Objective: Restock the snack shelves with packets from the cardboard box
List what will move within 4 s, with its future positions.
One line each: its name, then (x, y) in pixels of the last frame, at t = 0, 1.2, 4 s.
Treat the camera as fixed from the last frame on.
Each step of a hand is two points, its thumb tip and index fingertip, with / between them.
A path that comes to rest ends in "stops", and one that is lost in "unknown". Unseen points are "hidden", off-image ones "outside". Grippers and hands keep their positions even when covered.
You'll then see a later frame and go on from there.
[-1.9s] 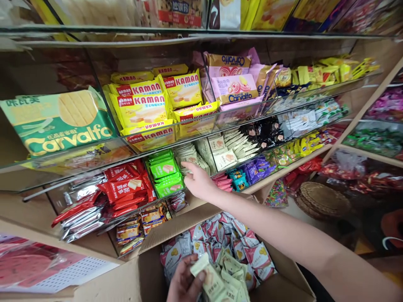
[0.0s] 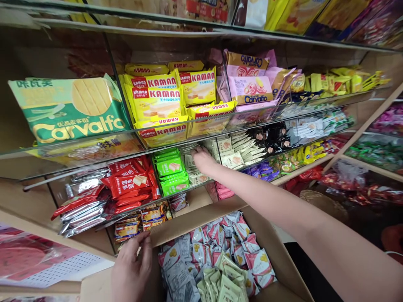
left hand: (150, 241)/(149, 235) (173, 266)/(176, 253) (214, 281)/(210, 269)
right hand: (197, 158)/(193, 156) (231, 289)/(232, 290) (217, 219)/(213, 221)

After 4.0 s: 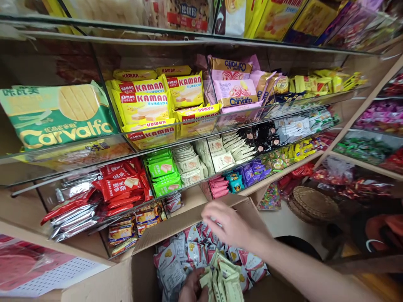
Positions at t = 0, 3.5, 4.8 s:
left hand: (208, 278)/(203, 267) outside/(239, 296) (197, 242)/(203, 245)
right hand: (207, 217)/(203, 219) (240, 301)/(237, 295) (229, 226)/(237, 243)

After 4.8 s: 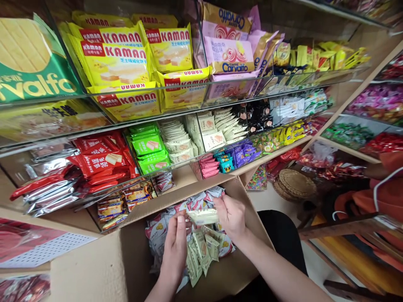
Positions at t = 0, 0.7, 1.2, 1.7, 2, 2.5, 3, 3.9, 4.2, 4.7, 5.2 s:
pale green snack packet: (203, 216) (190, 222) (179, 142) (175, 147) (178, 147) (178, 147) (178, 147) (178, 147) (178, 147) hidden hidden
pale green snack packet: hidden hidden hidden hidden hidden (202, 243) (205, 243) (202, 232) (194, 189) (174, 148) (172, 147)
left hand: (181, 216)/(188, 219) (188, 220)/(185, 205) (177, 229)/(175, 221) (186, 234)/(187, 232) (191, 257)/(192, 237) (194, 254)/(198, 255) (197, 252)/(200, 241) (193, 223)/(189, 218) (172, 223)/(171, 219) (174, 233)/(173, 230) (185, 234)/(185, 234)
right hand: (213, 201)/(220, 215) (198, 227)/(201, 222) (188, 141)/(184, 137) (186, 143)/(182, 143) (188, 142)/(182, 141) (209, 236)/(204, 237) (209, 259)/(203, 242) (199, 210)/(208, 224) (199, 195)/(195, 192) (180, 158)/(174, 155) (173, 158)/(169, 151)

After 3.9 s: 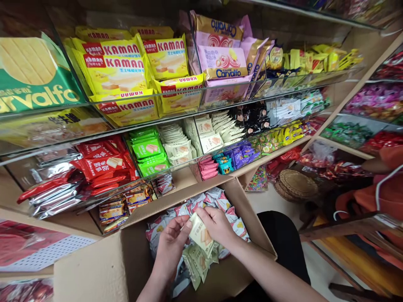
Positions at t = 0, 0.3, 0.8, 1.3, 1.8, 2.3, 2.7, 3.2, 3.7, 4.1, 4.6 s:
pale green snack packet: (201, 233) (193, 191) (174, 151) (172, 150) (178, 150) stops
pale green snack packet: hidden hidden hidden hidden hidden (193, 249) (183, 264) (187, 280) (195, 272) (193, 270) (189, 264)
pale green snack packet: hidden hidden hidden hidden hidden (207, 242) (209, 241) (205, 244) (203, 230) (202, 229) (197, 226)
left hand: (192, 224)/(189, 219) (172, 224)/(171, 221) (174, 234)/(173, 232) (185, 235)/(185, 235) (194, 260)/(197, 253) (190, 239)/(189, 236) (187, 229)/(188, 232) (199, 245)/(196, 242) (199, 225)/(203, 238) (197, 223)/(201, 240) (200, 227)/(201, 238)
right hand: (198, 211)/(208, 225) (198, 196)/(194, 193) (179, 161)/(174, 158) (173, 161)/(169, 154) (202, 241)/(196, 232) (213, 249)/(211, 236) (216, 240)/(216, 241) (217, 241)/(215, 236) (215, 252)/(209, 259) (211, 231)/(213, 230) (206, 227)/(207, 221)

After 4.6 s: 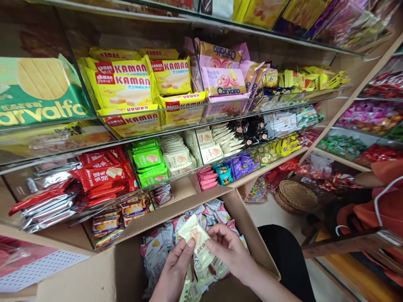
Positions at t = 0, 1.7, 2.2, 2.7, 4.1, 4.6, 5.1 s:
pale green snack packet: (188, 285) (106, 261) (108, 255) (120, 264) hidden hidden hidden
left hand: (200, 242)/(201, 254) (114, 226)/(122, 221) (116, 223)/(123, 221) (122, 224)/(125, 222) (132, 228)/(132, 231) stops

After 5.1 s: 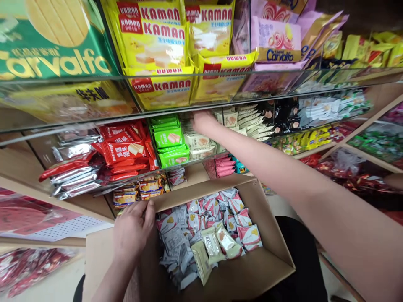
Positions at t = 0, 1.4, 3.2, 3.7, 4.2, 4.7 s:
pale green snack packet: (228, 242) (212, 228) hidden (193, 115) stops
pale green snack packet: (213, 245) (213, 245) (213, 245) (212, 246) (214, 251) (205, 231)
left hand: (153, 204)/(152, 208) (211, 235)/(210, 229) (152, 209)/(152, 207) (155, 208)/(154, 205) (161, 221)/(162, 213) (197, 223)/(190, 207)
right hand: (192, 120)/(189, 114) (224, 217)/(224, 216) (184, 114)/(184, 109) (213, 256)/(207, 238) (212, 252)/(210, 241) (222, 250)/(216, 234)

